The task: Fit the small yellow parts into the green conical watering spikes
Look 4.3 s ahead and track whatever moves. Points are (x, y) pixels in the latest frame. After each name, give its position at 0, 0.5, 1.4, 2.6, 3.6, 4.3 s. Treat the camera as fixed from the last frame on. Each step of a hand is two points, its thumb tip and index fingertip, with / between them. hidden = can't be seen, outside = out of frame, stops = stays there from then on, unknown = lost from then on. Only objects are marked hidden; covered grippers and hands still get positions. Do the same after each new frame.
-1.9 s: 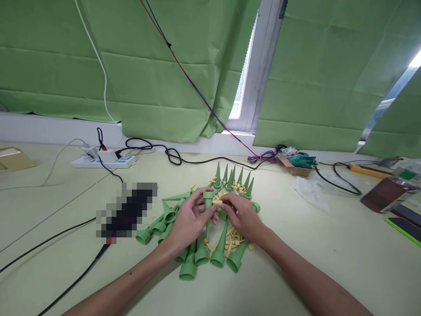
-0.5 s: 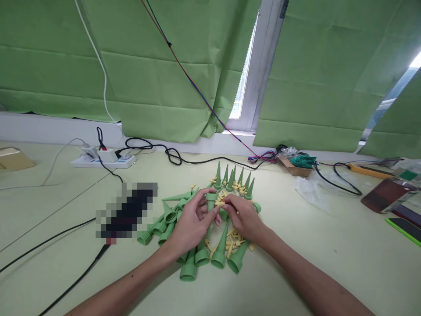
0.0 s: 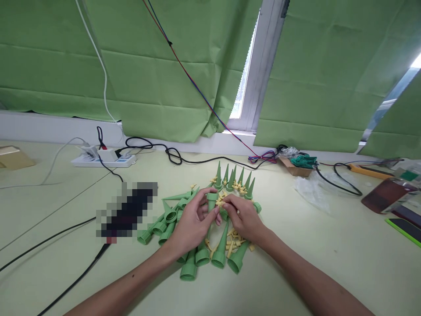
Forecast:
green conical watering spike: (212, 206) (212, 206) (214, 209) (214, 211) (229, 187) (229, 188)
left hand: (222, 206)/(219, 192) (223, 207)/(220, 192) (226, 210)/(222, 193) (216, 198)/(214, 216) (224, 217)/(224, 227) (223, 221)/(226, 229)
right hand: (226, 203)/(225, 211) (225, 202)/(225, 209) (225, 204)/(224, 211) (220, 216)/(215, 213) (228, 177)/(232, 185) (231, 179)/(235, 187)

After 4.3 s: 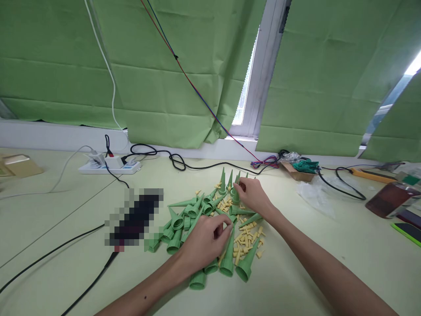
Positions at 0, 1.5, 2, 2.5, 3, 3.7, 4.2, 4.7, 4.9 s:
green conical watering spike: (238, 211) (238, 211) (233, 210) (235, 206) (224, 210) (222, 207) (217, 205) stops
left hand: (231, 227)/(233, 235) (231, 226)/(231, 234) (230, 224)/(230, 233) (229, 219)/(228, 229) (220, 199)/(226, 211) (224, 205)/(225, 208) (224, 207)/(215, 216) (224, 206)/(215, 220) (224, 206)/(214, 221)
right hand: (236, 184)/(240, 193) (232, 195)/(233, 198) (231, 209)/(233, 210) (232, 205)/(230, 199) (228, 216)/(224, 203) (226, 217)/(224, 199) (235, 204)/(229, 200) (234, 209)/(229, 208) (236, 212)/(230, 210)

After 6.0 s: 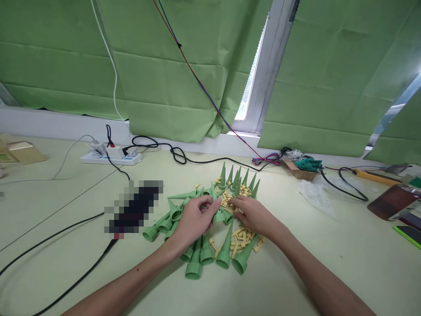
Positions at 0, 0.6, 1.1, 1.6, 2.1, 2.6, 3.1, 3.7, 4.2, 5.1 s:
green conical watering spike: (214, 197) (215, 198) (214, 197) (213, 197) (213, 199) (213, 198) (212, 198) (212, 198) (216, 199) (221, 203)
left hand: (224, 198)/(212, 214) (223, 199)/(212, 214) (223, 199)/(210, 211) (221, 199)/(209, 209) (221, 200)/(211, 209) (221, 200)/(210, 209) (220, 200)/(210, 210) (220, 198)/(208, 209) (223, 202)/(213, 212) (214, 196)/(223, 201)
right hand: (237, 213)/(229, 207) (234, 206)/(229, 207) (233, 204)/(227, 204) (231, 203)/(223, 202) (228, 206)/(221, 205) (228, 205)/(221, 206) (227, 205)/(222, 207) (226, 204)/(224, 208) (227, 204)/(234, 216) (231, 201)/(238, 213)

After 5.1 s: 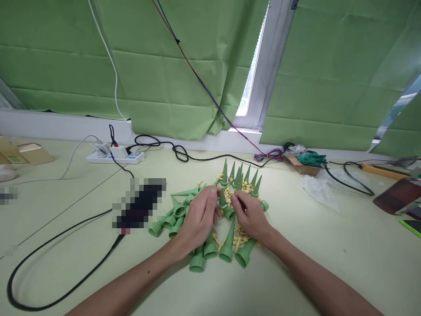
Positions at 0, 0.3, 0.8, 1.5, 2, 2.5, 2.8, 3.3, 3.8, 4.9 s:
green conical watering spike: (222, 199) (224, 197) (223, 200) (227, 205) (228, 207) (228, 208) (228, 208) (228, 204) (228, 198) (227, 204)
left hand: (215, 193)/(224, 197) (218, 190)/(219, 196) (222, 193)/(223, 203) (227, 199)/(225, 194) (228, 203)/(225, 196) (229, 205)/(226, 197) (229, 205)/(227, 197) (228, 206)/(232, 200) (227, 206)/(229, 191) (227, 199)/(220, 211)

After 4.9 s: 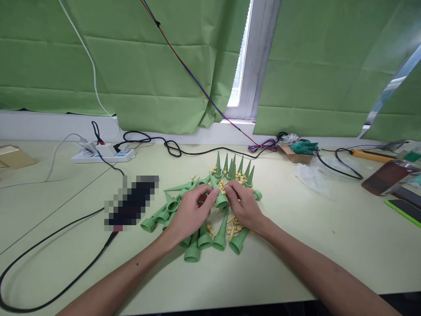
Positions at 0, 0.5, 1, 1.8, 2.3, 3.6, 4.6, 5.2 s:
green conical watering spike: (219, 197) (219, 192) (224, 184) (221, 195) (221, 193) (220, 189) (220, 197) (220, 194)
left hand: (218, 191)/(212, 204) (220, 199)/(222, 196) (215, 189)/(212, 204) (219, 191)/(211, 207) (223, 199)/(213, 202) (217, 189)/(214, 200) (218, 190)/(214, 209) (220, 196)/(221, 198)
right hand: (227, 188)/(229, 198) (225, 189)/(232, 202) (232, 180)/(235, 193) (227, 185)/(231, 199) (227, 184)/(233, 199) (229, 184)/(232, 199) (226, 187)/(232, 201) (226, 187)/(233, 204)

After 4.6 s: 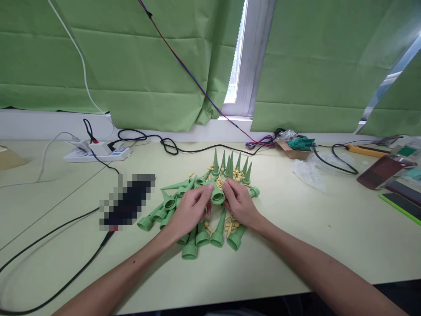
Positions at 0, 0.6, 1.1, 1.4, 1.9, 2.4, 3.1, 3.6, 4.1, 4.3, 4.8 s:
green conical watering spike: (217, 195) (217, 191) (217, 188) (219, 184) (217, 195) (215, 187) (214, 194) (218, 193) (214, 190) (214, 191) (217, 195)
left hand: (215, 187)/(211, 207) (217, 194)/(218, 196) (216, 194)/(219, 185) (213, 187)/(212, 188) (216, 186)/(211, 210) (221, 193)/(216, 208) (216, 187)/(208, 212) (224, 204)/(212, 211) (218, 195)/(217, 189) (212, 183)/(211, 200) (214, 185)/(214, 207)

